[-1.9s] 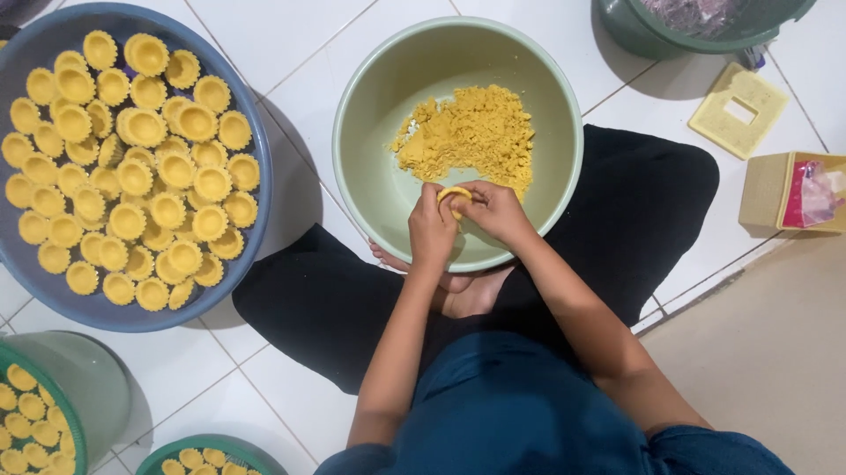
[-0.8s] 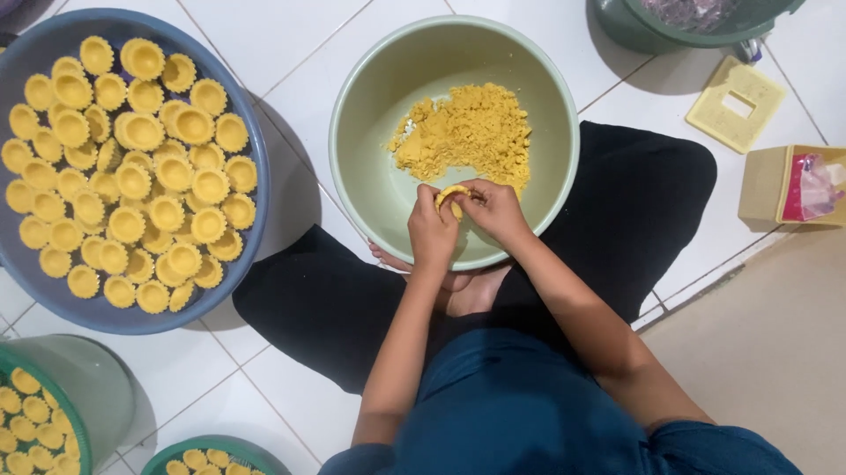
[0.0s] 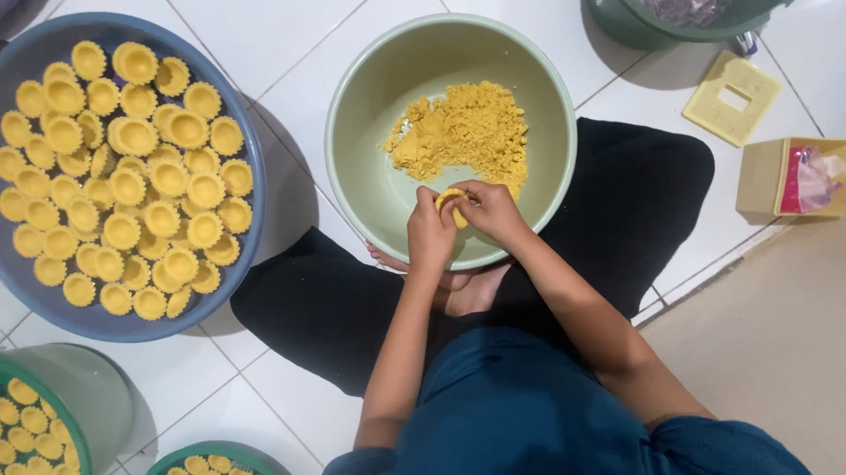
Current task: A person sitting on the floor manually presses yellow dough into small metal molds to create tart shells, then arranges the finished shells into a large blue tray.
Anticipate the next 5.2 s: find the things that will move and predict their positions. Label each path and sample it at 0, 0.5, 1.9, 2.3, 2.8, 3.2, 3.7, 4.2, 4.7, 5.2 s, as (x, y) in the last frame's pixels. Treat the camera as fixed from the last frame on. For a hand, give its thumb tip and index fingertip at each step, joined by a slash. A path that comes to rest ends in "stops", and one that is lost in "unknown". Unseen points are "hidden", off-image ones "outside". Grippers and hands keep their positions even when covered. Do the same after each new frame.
tart mold lined with yellow dough: (452, 206) (450, 206) (447, 208) (443, 207) (439, 207) (436, 206) (442, 203) (438, 200) stops
left hand: (448, 202)/(438, 202) (443, 202)/(433, 203) (443, 199)/(434, 201) (434, 205)/(435, 197) (438, 200)/(438, 189) (437, 203)/(437, 191) (443, 193)/(441, 185) (449, 202)/(445, 184) (463, 238)/(448, 199) (415, 186)/(428, 182)
right hand: (458, 203)/(452, 189) (455, 204)/(452, 173) (458, 207)/(456, 166) (438, 237)/(421, 216) (444, 193)/(446, 164) (428, 205)/(432, 214) (447, 192)/(451, 158) (448, 200)/(447, 162) (427, 255)/(416, 226) (431, 218)/(424, 213)

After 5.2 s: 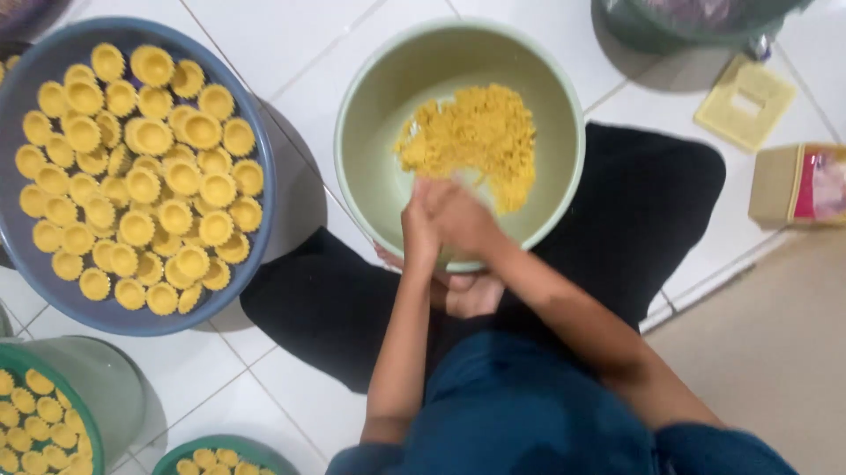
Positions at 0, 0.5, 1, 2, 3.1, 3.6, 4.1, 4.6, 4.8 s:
left hand: (419, 186)/(432, 182) (443, 197)/(435, 190) (443, 190)/(435, 179) (451, 205)/(435, 182) (436, 203)/(440, 179) (436, 199)/(437, 185) (436, 198)/(434, 187) (437, 194)/(431, 185) (439, 191)/(434, 182)
right hand: (434, 218)/(427, 213) (444, 191)/(445, 167) (461, 180)/(455, 151) (434, 247)/(417, 202) (449, 198)/(446, 189) (449, 196)/(442, 186) (449, 195)/(441, 184) (451, 197)/(444, 183) (455, 196)/(451, 183)

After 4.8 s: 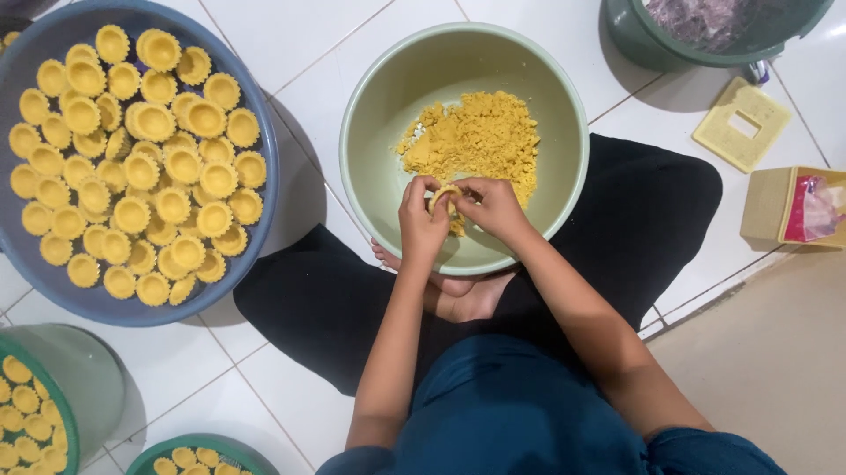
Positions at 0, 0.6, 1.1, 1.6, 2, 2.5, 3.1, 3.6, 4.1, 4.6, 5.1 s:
left hand: (443, 194)/(439, 185) (448, 194)/(443, 187) (452, 198)/(447, 189) (446, 194)/(442, 189) (442, 196)/(435, 187) (446, 208)/(454, 184) (457, 196)/(453, 183) (462, 202)/(446, 182) (459, 204)/(446, 176) (459, 189)/(456, 176) (466, 195)/(458, 179)
right hand: (459, 200)/(455, 187) (457, 204)/(455, 188) (455, 199)/(451, 187) (459, 205)/(451, 183) (448, 209)/(449, 177) (449, 197)/(447, 159) (479, 174)/(472, 158) (446, 230)/(439, 210) (435, 204)/(446, 192) (453, 188)/(447, 168) (482, 177)/(484, 144)

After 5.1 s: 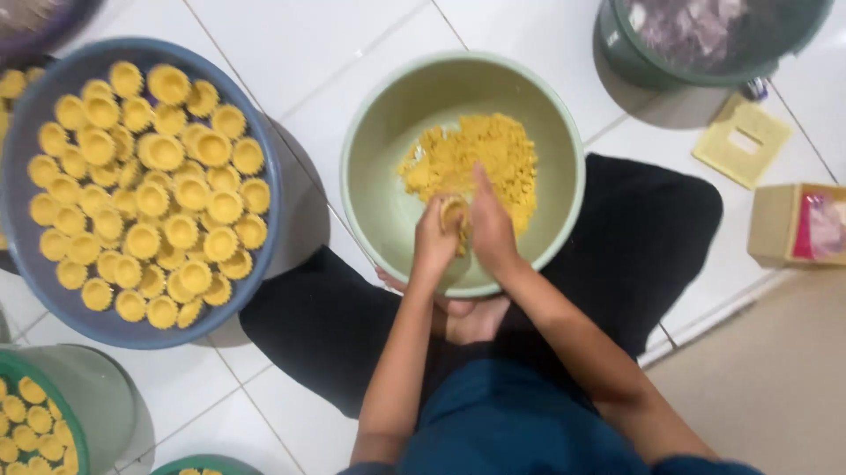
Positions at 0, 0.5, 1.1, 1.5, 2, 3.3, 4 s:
tart mold lined with yellow dough: (453, 214) (453, 220) (461, 226) (467, 231) (463, 224) (98, 287) hidden
left hand: (462, 216)/(454, 200) (433, 200)/(445, 199) (449, 210)/(473, 205) (456, 204)/(467, 206) (443, 193)/(458, 201) (43, 286)/(72, 272) (146, 301)/(135, 304)
right hand: (477, 198)/(478, 165) (477, 192)/(452, 156) (444, 220)/(440, 220) (456, 211)/(442, 208) (461, 204)/(441, 190) (456, 274)/(438, 246) (488, 230)/(483, 227)

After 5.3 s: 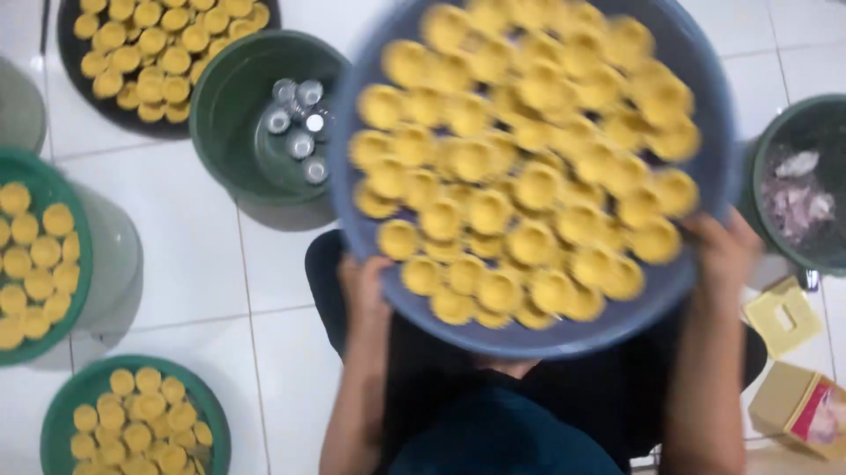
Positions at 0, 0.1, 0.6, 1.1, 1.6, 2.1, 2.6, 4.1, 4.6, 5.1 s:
large blue tray of tart shells: (534, 156) (575, 189) (570, 219) (603, 215) (603, 215) (603, 215) (603, 215) (603, 215) (585, 223) (583, 233)
dark green bucket of metal molds: (274, 119) (274, 119) (274, 119) (288, 154) (282, 160) stops
stack of metal tart molds: (299, 121) (299, 121) (299, 121) (299, 121) (299, 121) (297, 163) (330, 183) (524, 182) outside (812, 272)
left hand: (385, 264)/(376, 238) (417, 273)/(413, 246) (439, 278)/(416, 249) (387, 210)/(377, 201) (352, 192)/(353, 201) (322, 180)/(316, 179) (336, 189)/(337, 187) (465, 214)/(469, 160) (425, 196)/(410, 194) (441, 221)/(435, 221)
right hand: (696, 226)/(696, 207) (728, 263)/(730, 247) (701, 276)/(704, 266) (491, 180)/(494, 146) (393, 147)/(397, 151) (401, 158)/(401, 156) (409, 180)/(415, 185) (485, 175)/(474, 150) (822, 252)/(818, 240) (795, 258)/(790, 236)

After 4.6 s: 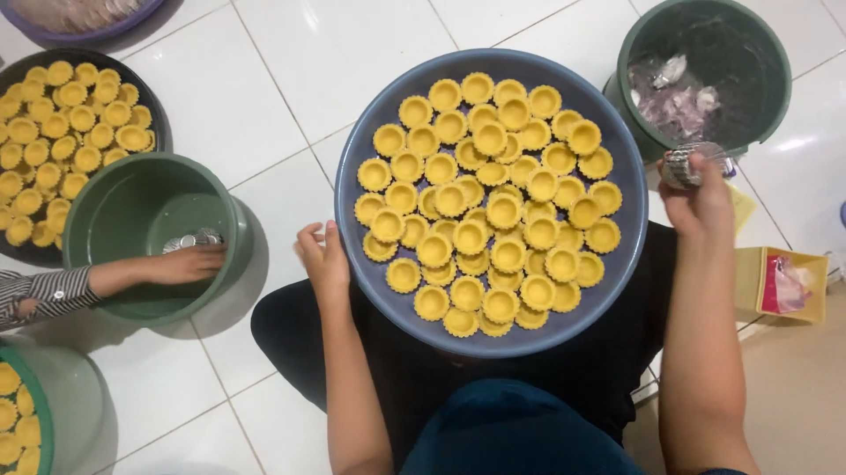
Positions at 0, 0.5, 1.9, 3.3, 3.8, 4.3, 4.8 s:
large blue tray of tart shells: (492, 202) (498, 211) (142, 241) (173, 218) stops
stack of metal tart molds: (690, 165) (661, 185) (436, 177) (442, 213) (435, 230) (432, 214) (432, 214)
single fluted metal tart mold: hidden hidden hidden (487, 236) (487, 236) (486, 244) (471, 225)
left hand: (330, 224)/(321, 226) (355, 242)/(352, 243) (43, 267)/outside (428, 189)/(428, 188) (440, 185)/(438, 179) (480, 236)/(480, 217) (460, 211)/(462, 201)
right hand: (696, 161)/(693, 151) (676, 173)/(671, 155) (465, 167)/(462, 171) (515, 281)/(519, 281) (501, 293)/(504, 291) stops

